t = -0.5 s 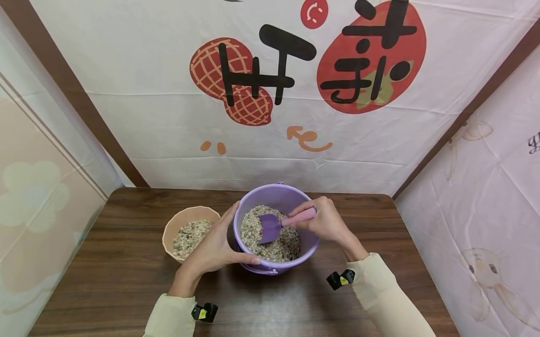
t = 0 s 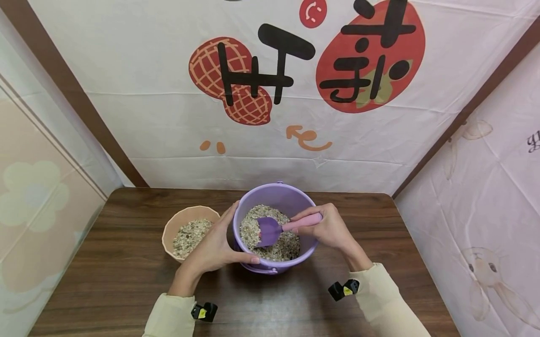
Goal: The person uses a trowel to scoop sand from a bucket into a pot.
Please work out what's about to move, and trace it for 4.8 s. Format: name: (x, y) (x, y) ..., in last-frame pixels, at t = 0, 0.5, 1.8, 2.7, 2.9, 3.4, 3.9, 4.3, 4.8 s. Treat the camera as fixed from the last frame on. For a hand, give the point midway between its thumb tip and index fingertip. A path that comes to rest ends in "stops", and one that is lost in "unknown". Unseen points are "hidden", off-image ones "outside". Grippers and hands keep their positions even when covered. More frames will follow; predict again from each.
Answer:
purple trowel with pink handle: (283, 227) (293, 222) (307, 225) (307, 225) (307, 225) (288, 223) (248, 214) (232, 212) (214, 213)
left hand: (239, 227) (239, 227) (229, 227) (168, 234) stops
right hand: (281, 226) (295, 222) (308, 226) (308, 227) (309, 226) (291, 225) (250, 214) (231, 210) (212, 210)

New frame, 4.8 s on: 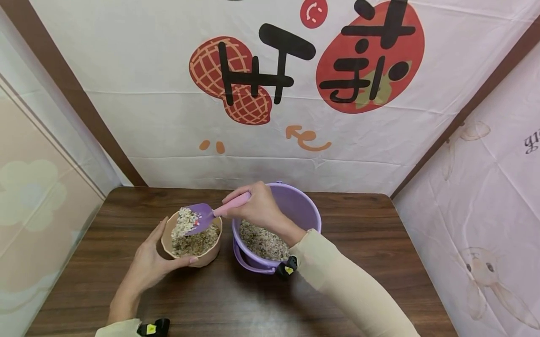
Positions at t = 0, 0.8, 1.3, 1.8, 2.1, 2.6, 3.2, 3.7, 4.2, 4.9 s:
purple trowel with pink handle: (214, 213) (208, 216) (218, 214) (255, 214) (283, 219) (304, 226) stops
right hand: (212, 210) (201, 216) (213, 215) (256, 217) (285, 220) (306, 227) stops

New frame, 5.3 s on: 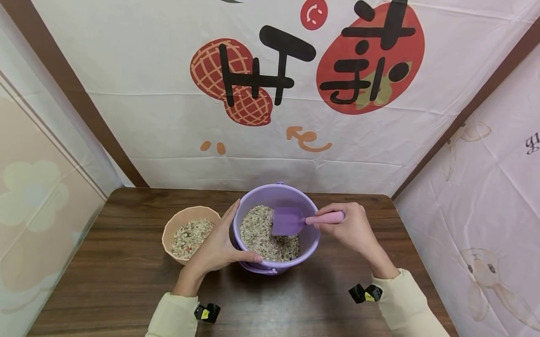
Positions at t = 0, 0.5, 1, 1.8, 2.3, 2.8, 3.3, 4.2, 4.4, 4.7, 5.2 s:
purple trowel with pink handle: (306, 221) (296, 228) (285, 231) (283, 220) (303, 218) (309, 222) (308, 221) (308, 222) (308, 222) (305, 221) (263, 225)
right hand: (302, 222) (292, 226) (281, 229) (283, 219) (306, 219) (310, 222) (309, 223) (309, 222) (310, 222) (307, 222) (265, 224)

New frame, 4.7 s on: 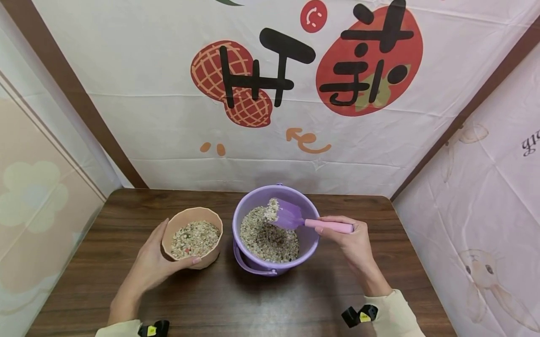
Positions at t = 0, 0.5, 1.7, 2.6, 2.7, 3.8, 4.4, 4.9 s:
purple trowel with pink handle: (305, 222) (262, 226) (238, 220) (254, 214) (258, 213) (304, 223) stops
right hand: (307, 223) (264, 224) (227, 218) (251, 215) (257, 214) (305, 223) stops

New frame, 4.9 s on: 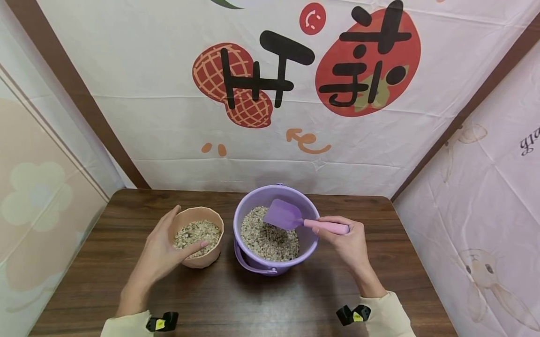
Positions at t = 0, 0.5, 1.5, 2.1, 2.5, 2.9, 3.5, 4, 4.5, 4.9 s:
purple trowel with pink handle: (304, 223) (304, 222) (303, 223) (303, 223) (304, 221) (301, 218) (289, 224) (281, 223) stops
left hand: (182, 222) (204, 222) (234, 228) (238, 228) unknown
right hand: (305, 224) (304, 225) (304, 224) (304, 224) (305, 221) (299, 218) (285, 222) (277, 222) (277, 222) (284, 221)

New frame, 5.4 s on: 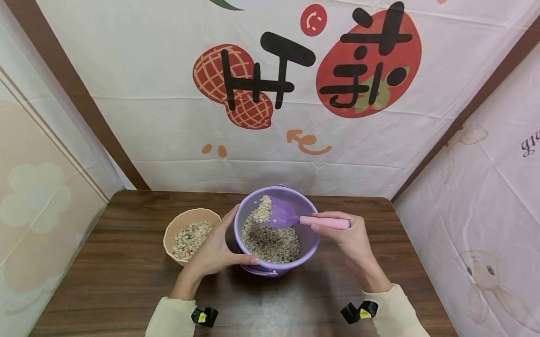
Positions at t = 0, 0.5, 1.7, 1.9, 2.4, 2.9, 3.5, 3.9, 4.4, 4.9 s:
purple trowel with pink handle: (300, 220) (310, 223) (311, 225) (310, 226) (310, 226) (309, 228) (285, 230) (262, 231) (247, 227) (241, 224)
left hand: (239, 229) (239, 229) (181, 226) (172, 226) (167, 235) (172, 240) unknown
right hand: (303, 220) (313, 224) (314, 226) (313, 226) (313, 227) (310, 228) (289, 230) (265, 231) (247, 226) (236, 222)

